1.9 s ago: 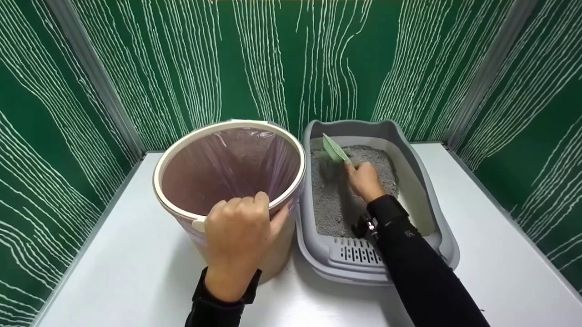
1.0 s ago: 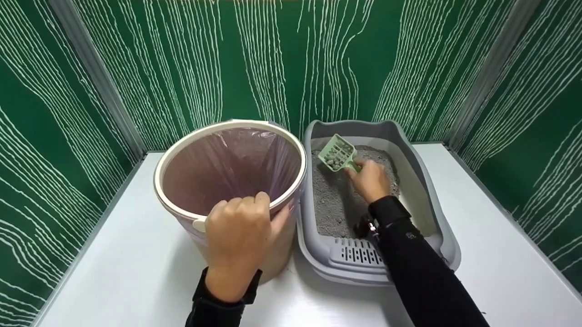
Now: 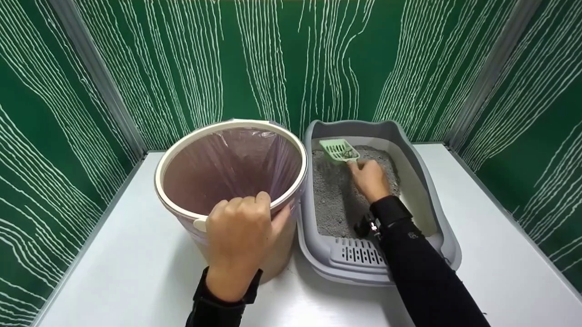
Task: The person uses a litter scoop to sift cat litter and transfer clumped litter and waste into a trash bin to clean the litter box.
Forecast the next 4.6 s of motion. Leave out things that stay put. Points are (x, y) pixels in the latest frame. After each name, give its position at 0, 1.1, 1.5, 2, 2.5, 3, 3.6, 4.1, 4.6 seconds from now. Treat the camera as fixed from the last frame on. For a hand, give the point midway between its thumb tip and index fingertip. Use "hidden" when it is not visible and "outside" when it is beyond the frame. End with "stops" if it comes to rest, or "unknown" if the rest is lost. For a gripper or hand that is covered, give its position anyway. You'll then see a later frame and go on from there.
green litter scoop: (341, 152) (347, 144) (349, 101) (277, 109) (264, 158) (249, 161) (270, 116) (353, 104) (383, 156)
beige trash bin with purple liner: (234, 195) (233, 195) (233, 195) (233, 195) (234, 198) (234, 198) (234, 199) (214, 182) (209, 182)
left hand: (285, 208) (286, 208) (286, 208) (285, 208) (286, 207) (288, 209) (283, 207) (263, 184) (265, 177)
right hand: (363, 162) (370, 152) (378, 111) (318, 116) (303, 156) (301, 152) (319, 125) (388, 125) (415, 167)

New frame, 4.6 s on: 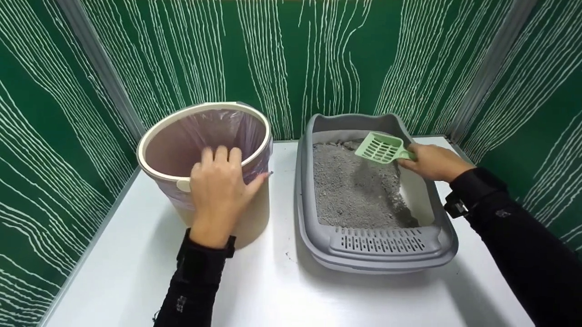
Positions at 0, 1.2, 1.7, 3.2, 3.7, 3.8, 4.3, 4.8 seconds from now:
green litter scoop: (383, 149) (397, 137) (405, 147) (408, 139) (417, 151) (416, 155) (418, 172) (419, 172)
beige trash bin with purple liner: (211, 171) (199, 169) stops
gray litter box: (373, 193) (370, 193) (359, 194) (356, 190) (352, 188) (354, 188) (354, 194) (355, 195)
left hand: (266, 168) (333, 224) (297, 206) (364, 258) (316, 232) (307, 226) (295, 230) (253, 161)
right hand: (414, 159) (433, 154) (433, 167) (455, 154) (457, 176) (455, 180) (457, 198) (458, 202)

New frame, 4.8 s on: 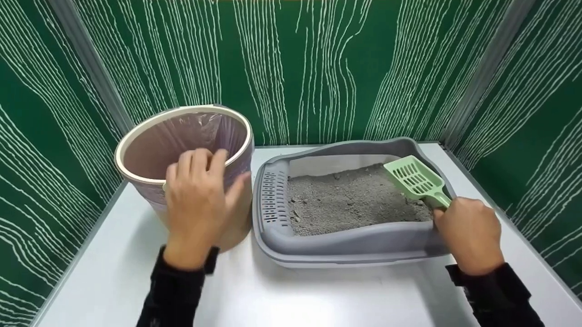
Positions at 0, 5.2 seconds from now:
left hand: (251, 168) (227, 190)

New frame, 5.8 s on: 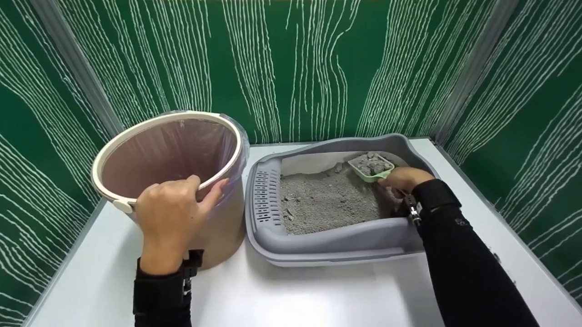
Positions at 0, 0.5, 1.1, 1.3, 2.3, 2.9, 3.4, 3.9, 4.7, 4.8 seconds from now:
green litter scoop: (372, 167) (368, 164) (369, 161) (368, 161) hidden (366, 158) (362, 165) (358, 167) (304, 120) (294, 123)

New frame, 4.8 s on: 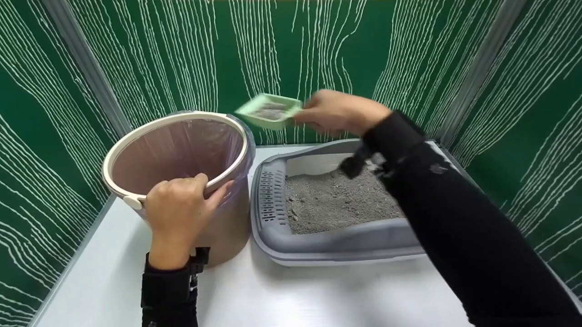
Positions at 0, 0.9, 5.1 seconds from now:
green litter scoop: (299, 123) (202, 147) hidden

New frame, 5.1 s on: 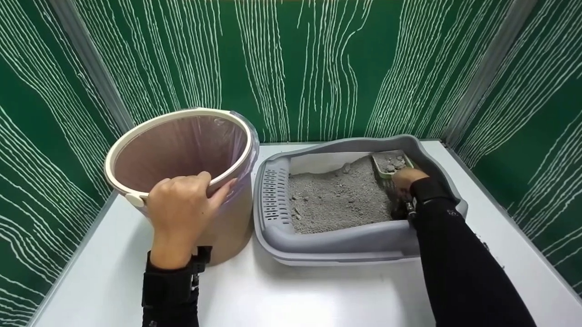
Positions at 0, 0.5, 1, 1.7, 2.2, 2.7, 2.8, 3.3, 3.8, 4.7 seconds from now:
green litter scoop: hidden (387, 164) (378, 161) (380, 160) (379, 161) (376, 160) (378, 157) (315, 105) (222, 112) (224, 106)

